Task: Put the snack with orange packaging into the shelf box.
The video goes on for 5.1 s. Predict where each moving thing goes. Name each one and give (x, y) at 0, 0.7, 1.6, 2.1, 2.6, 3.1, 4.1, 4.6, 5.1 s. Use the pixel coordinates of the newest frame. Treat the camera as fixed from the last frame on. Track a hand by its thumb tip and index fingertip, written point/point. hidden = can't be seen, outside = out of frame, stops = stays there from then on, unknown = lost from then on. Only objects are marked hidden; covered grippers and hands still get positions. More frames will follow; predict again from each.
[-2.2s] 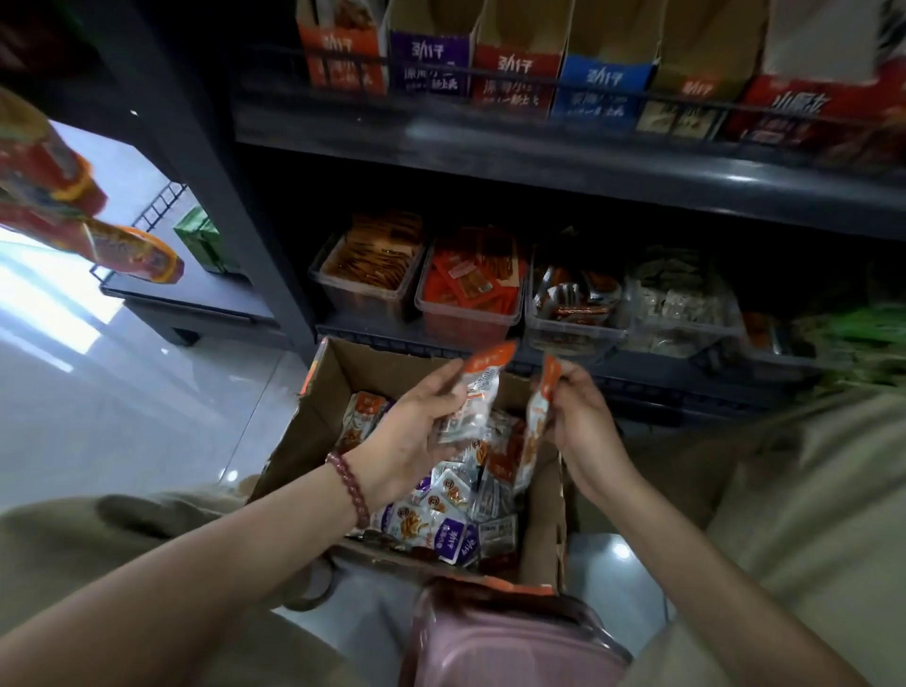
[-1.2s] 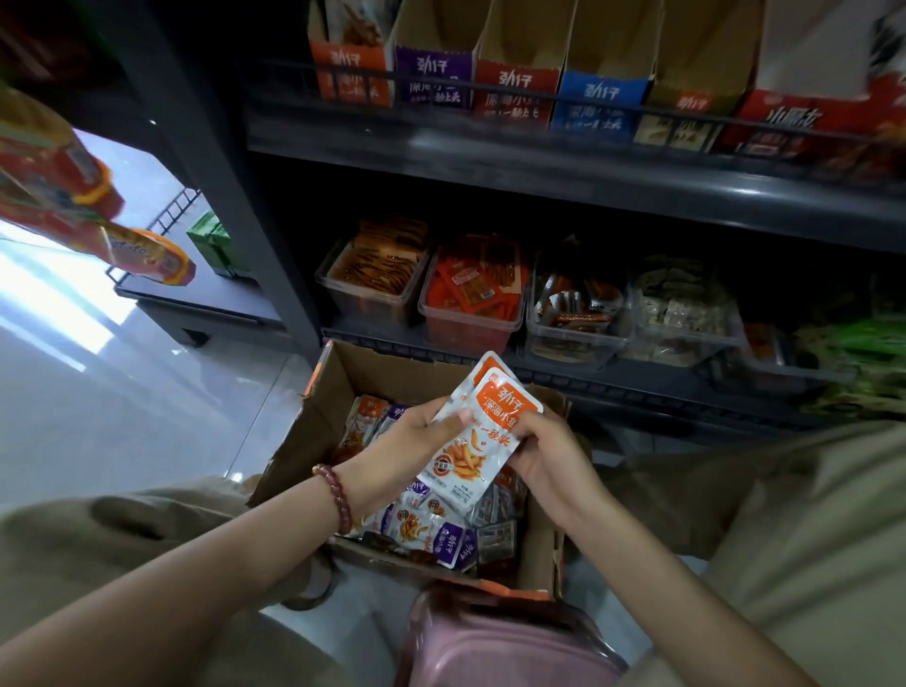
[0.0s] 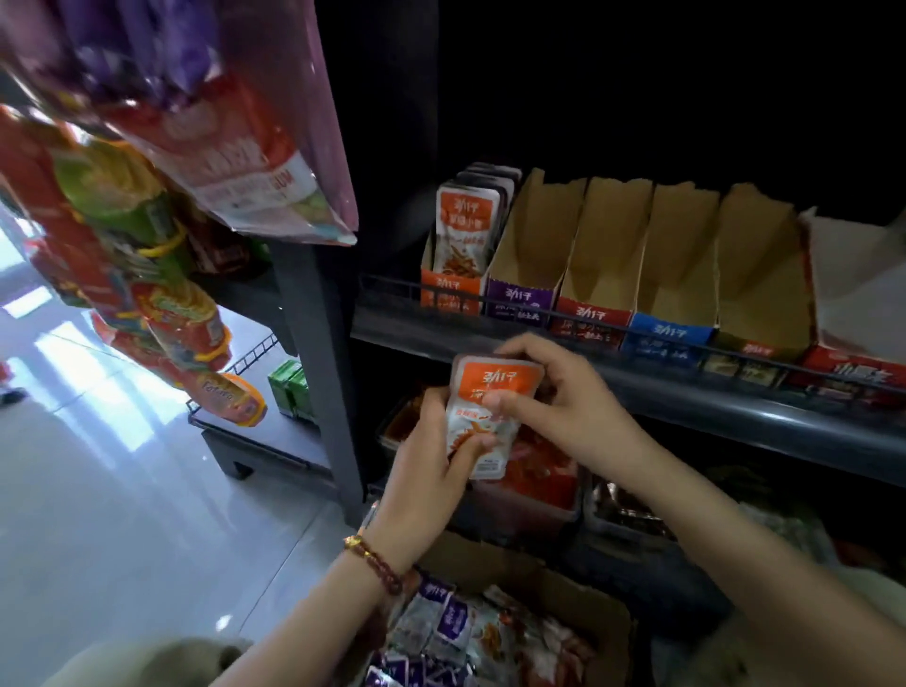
orange and white snack packet: (488, 415) (473, 206) (458, 233) (453, 225) hidden hidden hidden hidden hidden
orange and white snack packet: hidden hidden hidden hidden hidden (347, 659) (338, 649) (318, 649) (311, 645)
orange and white snack packet: hidden hidden hidden hidden hidden hidden hidden outside (424, 642)
left hand: (496, 428)/(474, 408) (460, 310)/(439, 261) (449, 313)/(438, 266) (450, 319)/(439, 265) (364, 564)/(367, 566) (287, 663)/(305, 662) outside/(321, 636) (312, 681)/(304, 648) (312, 665)/(302, 624)
right hand: (483, 393)/(484, 360) (462, 196)/(472, 164) (469, 243)/(474, 211) (465, 241)/(461, 232) (425, 552)/(417, 556) (393, 679)/(359, 626) (363, 617)/(349, 620) outside (459, 646)/(451, 643)

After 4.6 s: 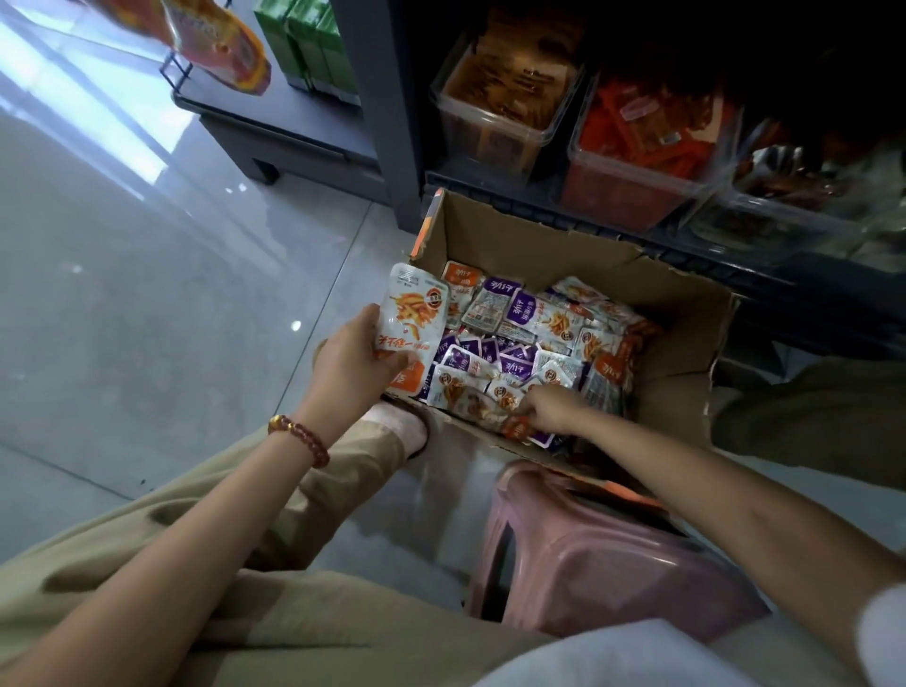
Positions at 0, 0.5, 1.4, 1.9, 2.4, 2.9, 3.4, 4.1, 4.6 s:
orange and white snack packet: (411, 329) (404, 325) (762, 30) outside hidden hidden hidden hidden hidden
orange and white snack packet: (488, 412) (516, 325) (769, 181) outside outside outside hidden hidden outside
left hand: (411, 353)/(396, 328) (409, 341)/(390, 307) (794, 31)/(758, 57) outside outside outside outside outside outside
right hand: (526, 420)/(522, 421) (554, 328)/(544, 326) (853, 23)/(814, 39) outside outside outside unknown

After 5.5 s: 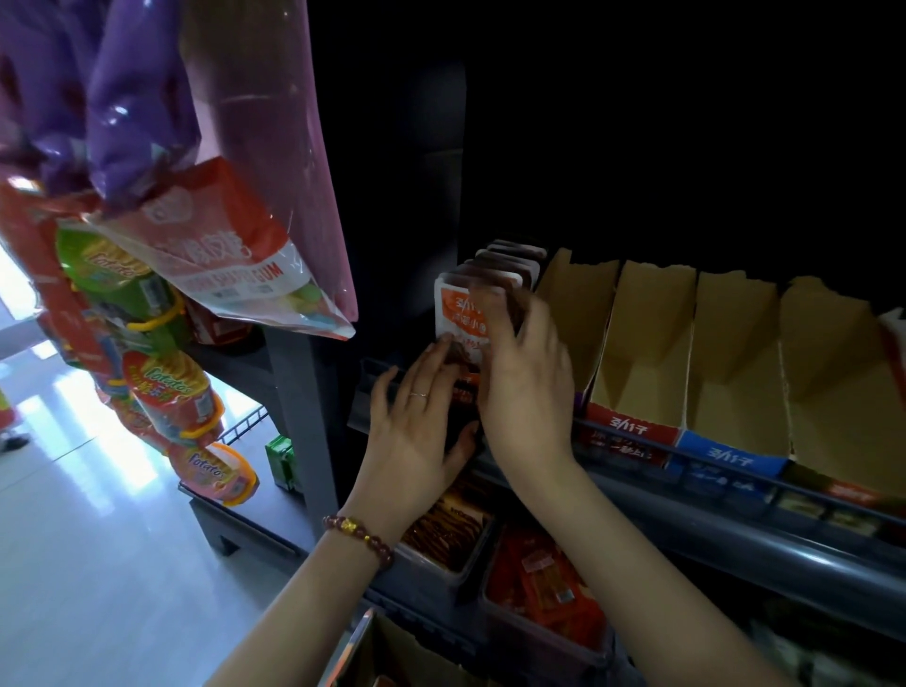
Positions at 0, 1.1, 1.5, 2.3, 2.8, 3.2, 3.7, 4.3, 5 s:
orange and white snack packet: outside outside outside outside outside outside outside outside (519, 506)
orange and white snack packet: hidden hidden hidden hidden hidden hidden outside outside (526, 576)
left hand: (474, 419)/(456, 363) outside outside outside outside outside outside outside (524, 570)/(521, 484)
right hand: (486, 349)/(486, 280) outside outside outside outside outside outside outside (570, 520)/(578, 495)

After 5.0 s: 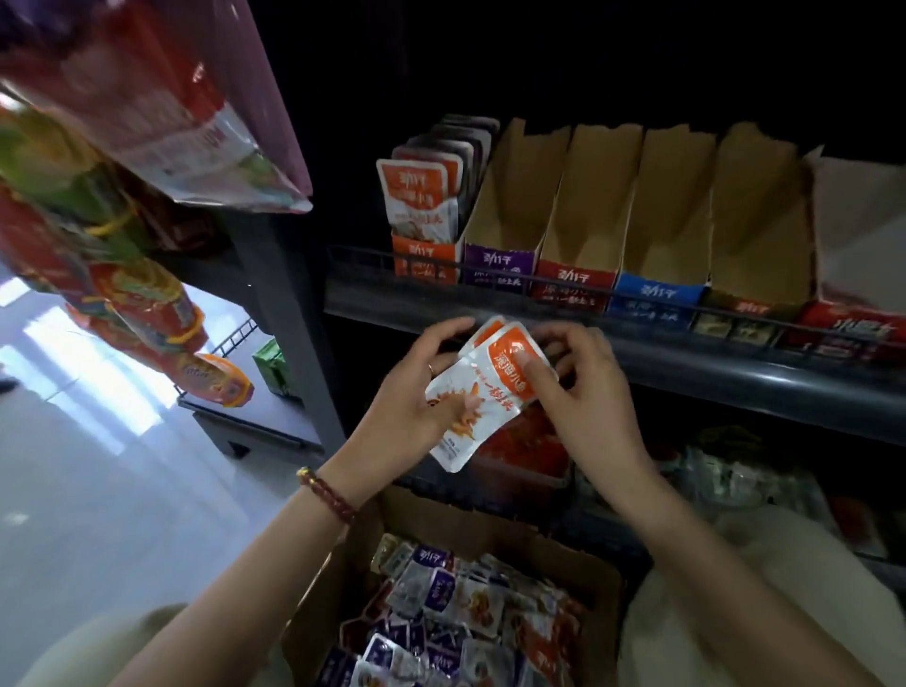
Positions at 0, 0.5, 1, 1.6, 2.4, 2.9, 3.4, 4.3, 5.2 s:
orange and white snack packet: (486, 395) (462, 307) (446, 187) (442, 206) (420, 210) (429, 204) (426, 202) (420, 192) (420, 192)
left hand: (483, 390)/(477, 323) (440, 304)/(420, 225) (406, 298)/(395, 244) (394, 299)/(403, 235) (398, 303)/(402, 236) (401, 289)/(406, 230) (422, 271)/(420, 248) (372, 390)/(390, 370) outside/(351, 678)
right hand: (520, 349)/(527, 331) (446, 285)/(463, 240) (445, 177)/(458, 134) (435, 194)/(440, 163) (411, 208)/(435, 176) (442, 204)/(439, 143) (410, 216)/(446, 129) (430, 391)/(425, 387) (501, 645)/(505, 612)

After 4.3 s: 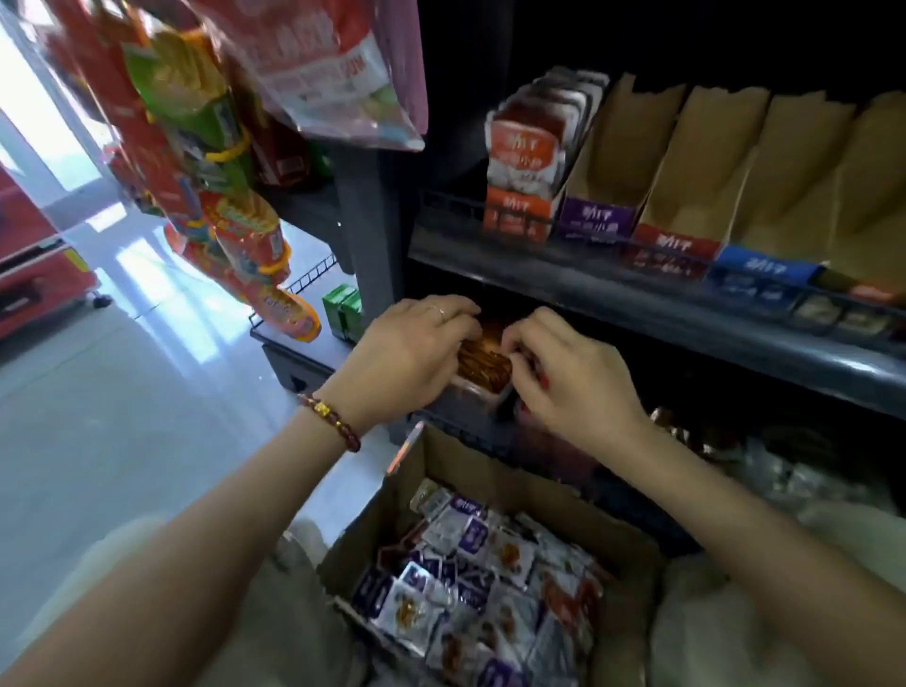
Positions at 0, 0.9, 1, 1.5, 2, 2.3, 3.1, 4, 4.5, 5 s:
pair of orange and white snack packets: hidden hidden hidden (542, 570) (463, 627) (461, 631) (510, 475) (558, 154) (541, 168) (533, 152)
left hand: (455, 345)/(470, 331) (378, 626)/(394, 611) (380, 627)/(396, 614) (385, 637)/(403, 624) (440, 655)/(454, 574) (469, 631)/(470, 633) (516, 488)/(508, 464) (517, 251)/(504, 208) (505, 255)/(508, 210) (505, 258)/(514, 209)
right hand: (514, 353)/(507, 349) (529, 613)/(535, 585) (543, 611)/(561, 580) (549, 618)/(559, 585) (490, 675)/(470, 636) (491, 601)/(478, 569) (524, 454)/(536, 434) (580, 150)/(588, 122) (570, 185)/(566, 128) (560, 145)/(553, 107)

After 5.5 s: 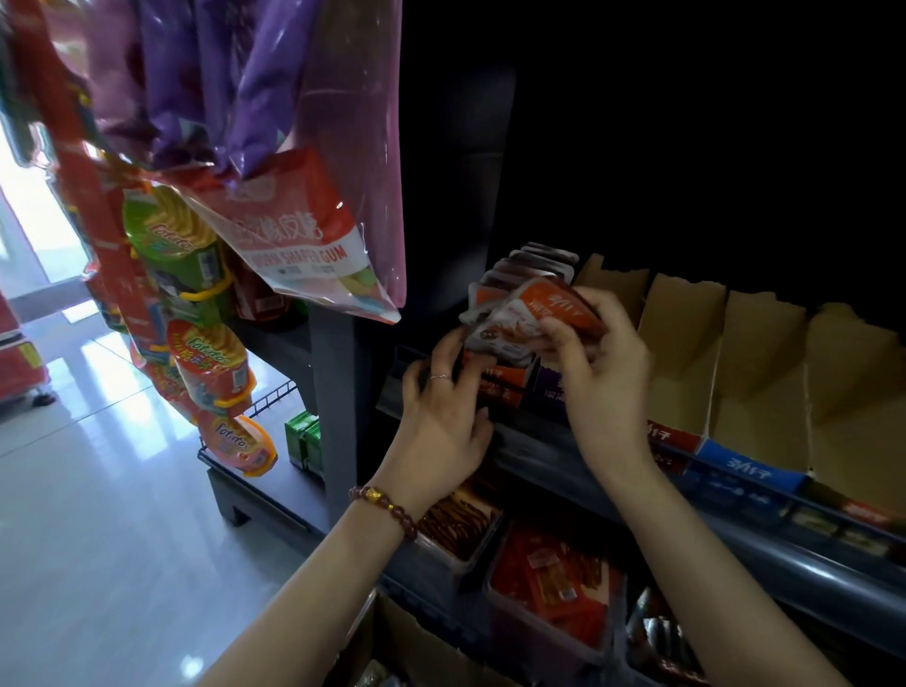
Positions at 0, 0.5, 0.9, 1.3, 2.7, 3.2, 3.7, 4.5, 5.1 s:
pair of orange and white snack packets: (531, 320) (515, 331) (511, 323) (492, 332) (504, 334) (504, 320) (504, 319) (503, 339) hidden
left hand: (483, 410)/(490, 350) (477, 413)/(487, 359) (487, 419)/(484, 363) (487, 427)/(485, 361) (493, 387)/(480, 337) (524, 341)/(509, 307) (507, 333)/(508, 317) (453, 536)/(463, 523) outside
right hand: (547, 315)/(550, 292) (527, 330)/(539, 298) (509, 327)/(532, 288) (504, 348)/(515, 307) (510, 334)/(545, 290) (512, 341)/(536, 299) (491, 338)/(528, 287) (510, 509)/(500, 508) outside

